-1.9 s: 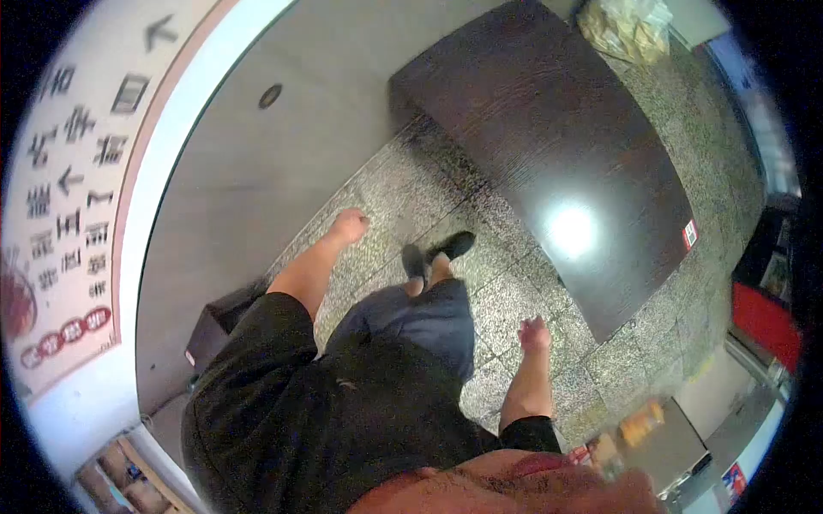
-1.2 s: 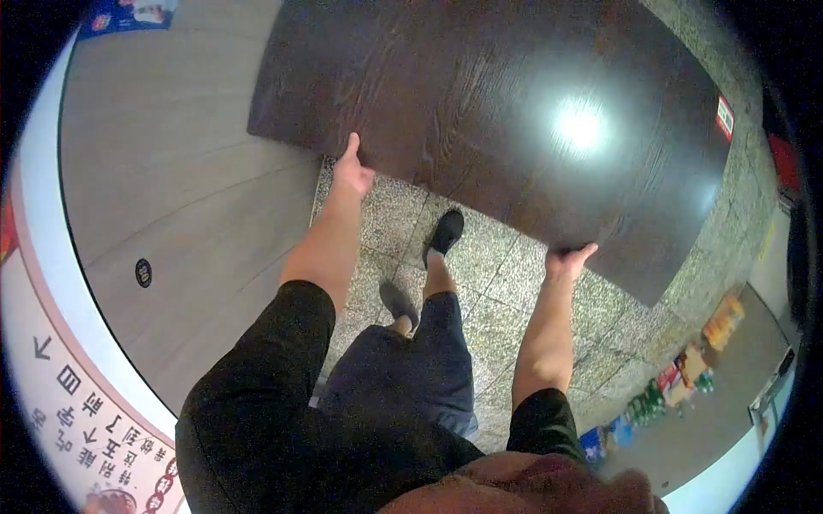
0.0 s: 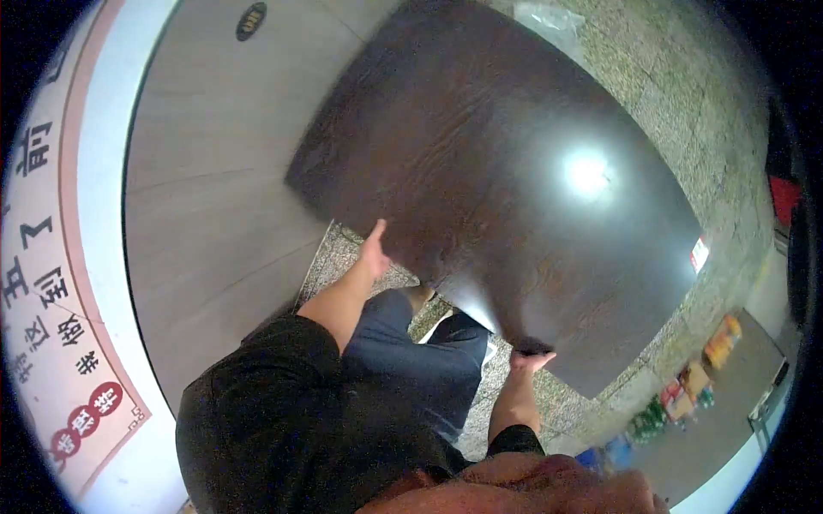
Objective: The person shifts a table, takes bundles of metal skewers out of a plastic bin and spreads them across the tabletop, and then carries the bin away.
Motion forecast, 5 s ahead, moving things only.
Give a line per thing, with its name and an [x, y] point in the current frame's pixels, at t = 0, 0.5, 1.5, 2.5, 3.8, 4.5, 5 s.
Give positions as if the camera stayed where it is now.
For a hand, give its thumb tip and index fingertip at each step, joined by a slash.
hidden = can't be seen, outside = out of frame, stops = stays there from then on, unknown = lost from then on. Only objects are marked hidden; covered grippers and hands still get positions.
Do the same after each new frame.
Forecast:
dark wooden table: [495, 186] [484, 235] [547, 337] stops
white plastic bin: [486, 353] [486, 353] [486, 353] [486, 353] [501, 432] [566, 416] [567, 379]
left hand: [383, 220]/[394, 229] [347, 259]/[358, 270] [294, 281]/[284, 281] [412, 349]/[407, 342] [498, 407]/[499, 402] [563, 401]/[562, 396] [564, 368]/[562, 362]
right hand: [557, 354]/[545, 335] [513, 378]/[503, 359] [447, 424]/[441, 427] [416, 394]/[413, 395] [486, 436]/[476, 438] [556, 431]/[550, 433] [569, 395]/[566, 400]

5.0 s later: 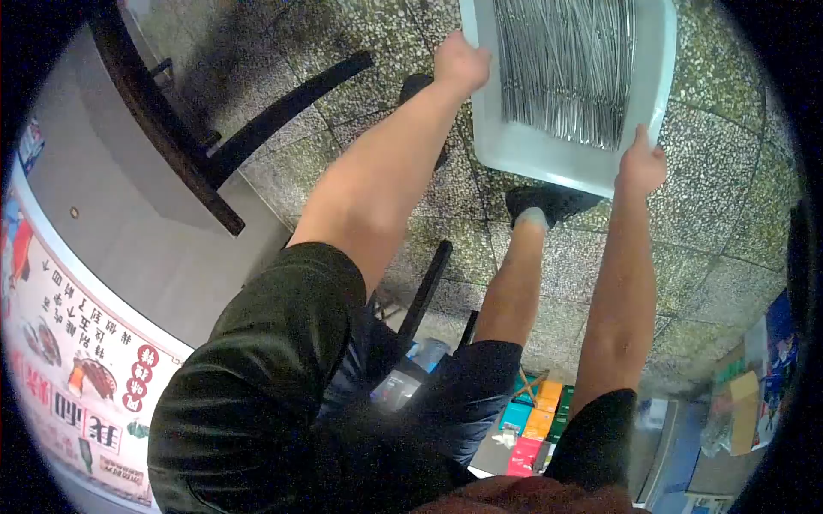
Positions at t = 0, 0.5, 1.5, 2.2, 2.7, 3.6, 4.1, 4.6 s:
bundle of metal skewers: hidden hidden [595, 72] [615, 110] [570, 202] [466, 238] [482, 226] [487, 228]
left hand: [485, 54]/[467, 47] [487, 75]/[470, 67] [612, 78]/[587, 81] [634, 129]/[604, 107] [589, 218]/[582, 213] [484, 231]/[484, 234] [504, 213]/[501, 217] [507, 215]/[501, 222]
right hand: [632, 126]/[645, 146] [553, 81]/[611, 74] [587, 94]/[585, 88] [592, 140]/[594, 128] [554, 239]/[555, 219] [456, 243]/[453, 244] [481, 226]/[484, 218] [480, 258]/[480, 239]

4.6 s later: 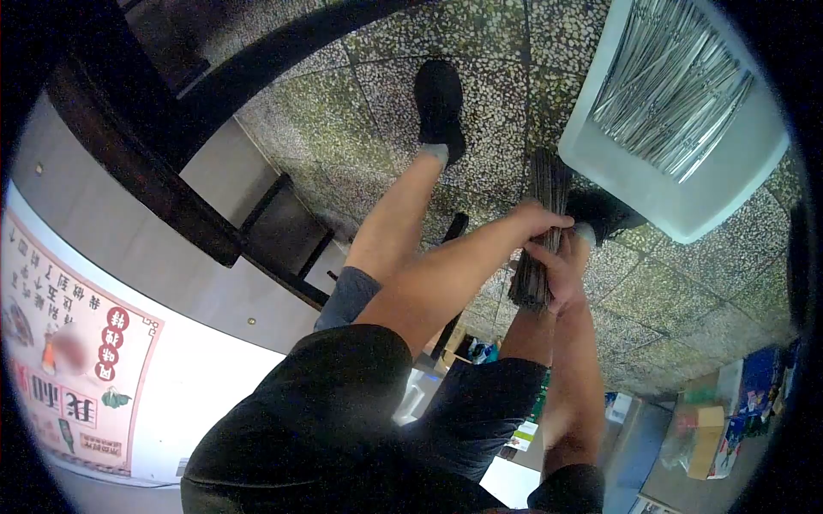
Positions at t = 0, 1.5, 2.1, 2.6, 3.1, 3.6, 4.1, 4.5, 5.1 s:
bundle of metal skewers: [543, 231] [506, 263] hidden [607, 498] hidden outside hidden [69, 463] [43, 360]
left hand: [567, 222]/[554, 225] [534, 270]/[524, 271] unknown
right hand: [530, 265]/[535, 244] [473, 306]/[513, 265] unknown

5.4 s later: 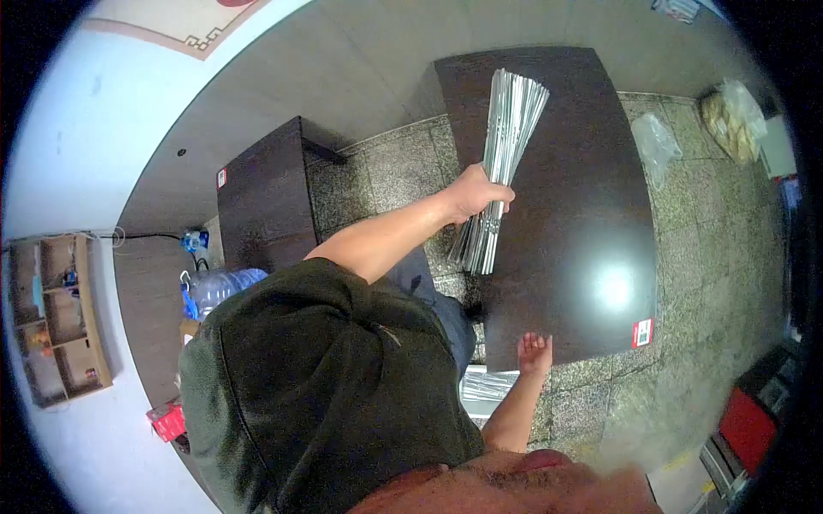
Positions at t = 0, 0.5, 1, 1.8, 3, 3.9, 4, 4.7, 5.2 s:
dark wooden table: [559, 206] [547, 179] [538, 169] [536, 174] [523, 210] [525, 193] stops
bundle of metal skewers: [498, 173] [434, 102] [427, 93] [443, 96] [541, 177] [536, 156] [535, 153] [534, 115] [520, 93]
left hand: [513, 197]/[509, 193] [429, 123]/[428, 120] [419, 115]/[420, 113] [434, 116]/[434, 115] [531, 191]/[531, 185] [532, 171]/[532, 170] [534, 168]/[533, 168] [533, 122]/[537, 125] [527, 99]/[531, 100]
right hand: [551, 336]/[538, 337] [492, 212]/[479, 207] [488, 205]/[482, 194] [482, 219]/[480, 197] [578, 362]/[572, 374] [588, 288]/[586, 300] [573, 247]/[570, 253] [521, 132]/[521, 134] [521, 110]/[523, 112]

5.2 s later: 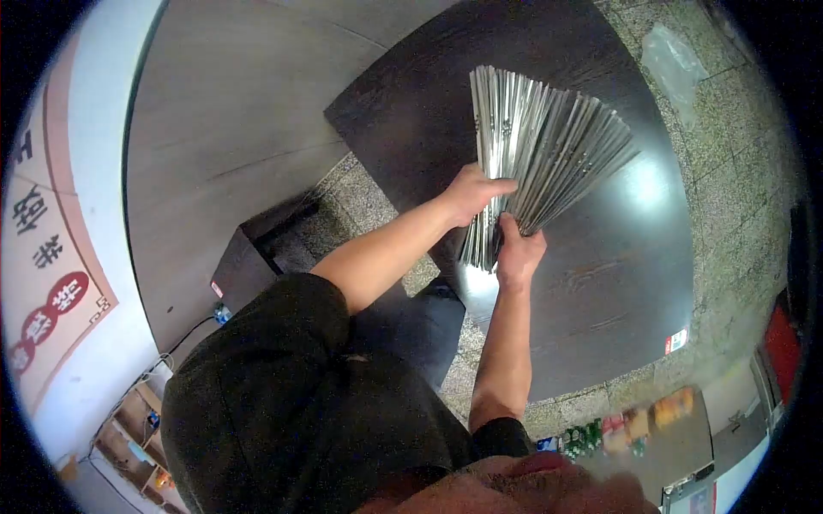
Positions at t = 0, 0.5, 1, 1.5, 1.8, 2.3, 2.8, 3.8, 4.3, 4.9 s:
bundle of metal skewers: [498, 167] [469, 118] [429, 92] [407, 95] [408, 95] [406, 94] [420, 102] [508, 179] [556, 232] [581, 275]
bundle of metal skewers: [562, 173] [534, 118] [558, 61] [555, 30] [553, 29] [566, 24] [590, 52] [647, 194] [657, 258] [570, 126]
left hand: [515, 186]/[521, 173] [488, 134]/[492, 130] [442, 114]/[441, 115] [415, 118]/[414, 120] [415, 117]/[415, 119] [416, 116]/[418, 114] [426, 127]/[430, 123] [511, 210]/[511, 201] [553, 259]/[554, 251] [574, 298]/[573, 293]
right hand: [507, 215]/[512, 207] [484, 160]/[493, 151] [524, 91]/[529, 91] [524, 44]/[532, 50] [528, 43]/[539, 51] [543, 46]/[561, 61] [586, 92]/[595, 106] [639, 235]/[638, 239] [648, 291]/[647, 290] [647, 331]/[647, 329]

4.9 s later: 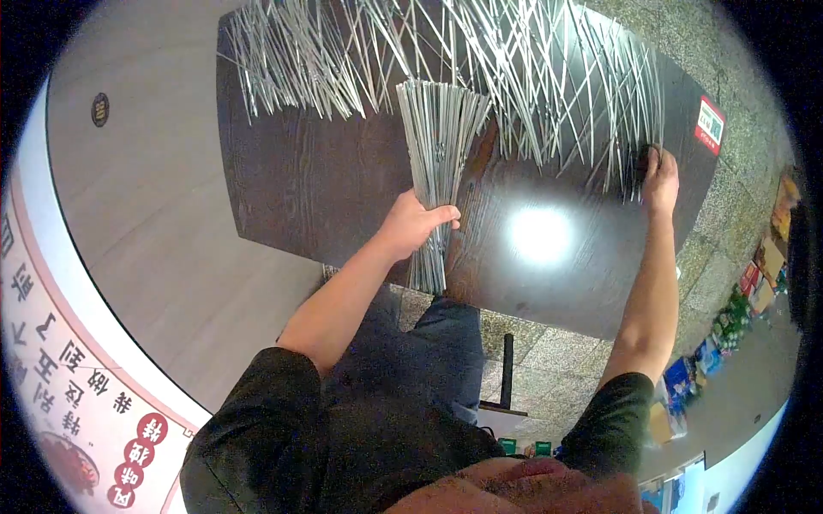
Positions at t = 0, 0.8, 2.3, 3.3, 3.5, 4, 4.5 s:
bundle of metal skewers: [436, 182] [468, 209] [251, 227] [243, 250] [248, 248] [253, 247] [276, 249]
bundle of metal skewers: hidden hidden [253, 211] [264, 191] [276, 187] [346, 192] [358, 192]
left hand: [454, 212]/[453, 207] [489, 234]/[488, 229] [255, 228]/[261, 224] [249, 255]/[252, 261] [253, 253]/[259, 260] [261, 252]/[265, 258] [286, 256]/[289, 263]
right hand: [653, 150]/[655, 147] [575, 209]/[574, 206] [262, 245]/[262, 234] [270, 218]/[278, 210] [283, 218]/[294, 213] [349, 230]/[362, 231] [368, 234]/[376, 231]

